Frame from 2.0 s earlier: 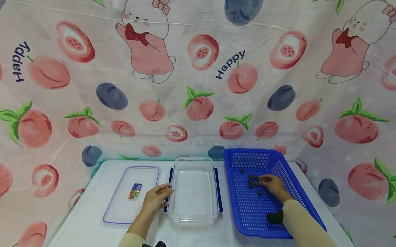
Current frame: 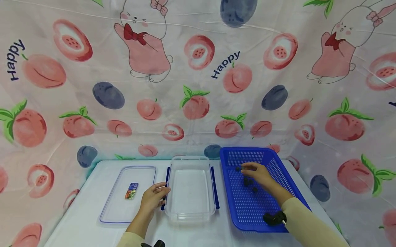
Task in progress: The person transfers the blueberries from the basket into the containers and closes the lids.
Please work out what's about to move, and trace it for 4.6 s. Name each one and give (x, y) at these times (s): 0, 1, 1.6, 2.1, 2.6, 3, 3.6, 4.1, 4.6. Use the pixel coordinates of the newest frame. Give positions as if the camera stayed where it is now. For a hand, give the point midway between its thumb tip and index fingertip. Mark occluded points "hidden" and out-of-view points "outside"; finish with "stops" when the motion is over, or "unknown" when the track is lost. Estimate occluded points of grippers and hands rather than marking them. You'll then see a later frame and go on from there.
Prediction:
blueberry: (242, 171) (225, 170) (215, 171) (203, 173) (195, 178) (190, 178) (184, 179) (184, 184) (184, 189)
right hand: (242, 168) (226, 168) (216, 169) (203, 173) (195, 178) (191, 178) (185, 179) (184, 184) (185, 190)

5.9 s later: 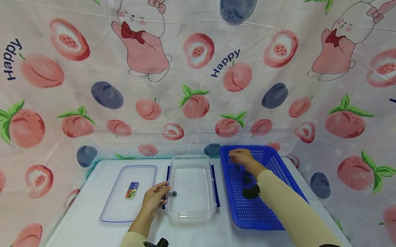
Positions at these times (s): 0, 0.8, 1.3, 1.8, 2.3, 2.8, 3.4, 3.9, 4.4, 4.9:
blueberry: (238, 167) (238, 167) (238, 167) (238, 168) (238, 168) (237, 168) (235, 165) (229, 163) (229, 164) (229, 167)
right hand: (230, 154) (239, 161) (239, 163) (238, 165) (238, 167) (237, 166) (235, 163) (230, 161) (231, 160) (230, 165)

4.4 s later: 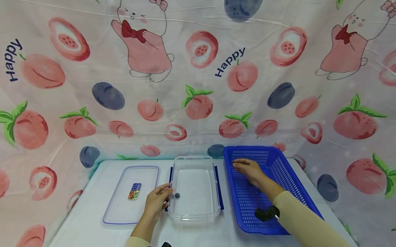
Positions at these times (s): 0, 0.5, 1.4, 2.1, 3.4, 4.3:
blueberry: (233, 165) (233, 169) (221, 180) (215, 181) (203, 180) (192, 184)
right hand: (235, 162) (234, 167) (223, 178) (217, 179) (204, 179) (194, 183)

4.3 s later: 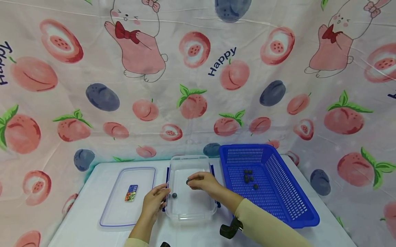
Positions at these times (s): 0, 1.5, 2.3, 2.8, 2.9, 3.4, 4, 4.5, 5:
blueberry: (187, 182) (184, 185) (185, 184) (186, 190) (186, 190) (188, 192) (179, 195) stops
right hand: (189, 181) (185, 184) (186, 183) (187, 189) (187, 189) (189, 192) (188, 190) (200, 166) (242, 153)

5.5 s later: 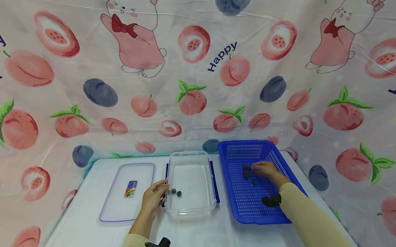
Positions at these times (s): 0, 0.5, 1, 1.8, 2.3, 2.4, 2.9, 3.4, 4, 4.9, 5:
blueberry: (250, 174) (250, 174) (250, 174) (250, 174) (250, 173) (250, 173) (252, 171) (248, 171) (241, 170) (228, 171) (226, 172)
right hand: (253, 167) (253, 171) (252, 172) (251, 173) (252, 172) (253, 171) (253, 169) (250, 168) (242, 167) (229, 170) (227, 170)

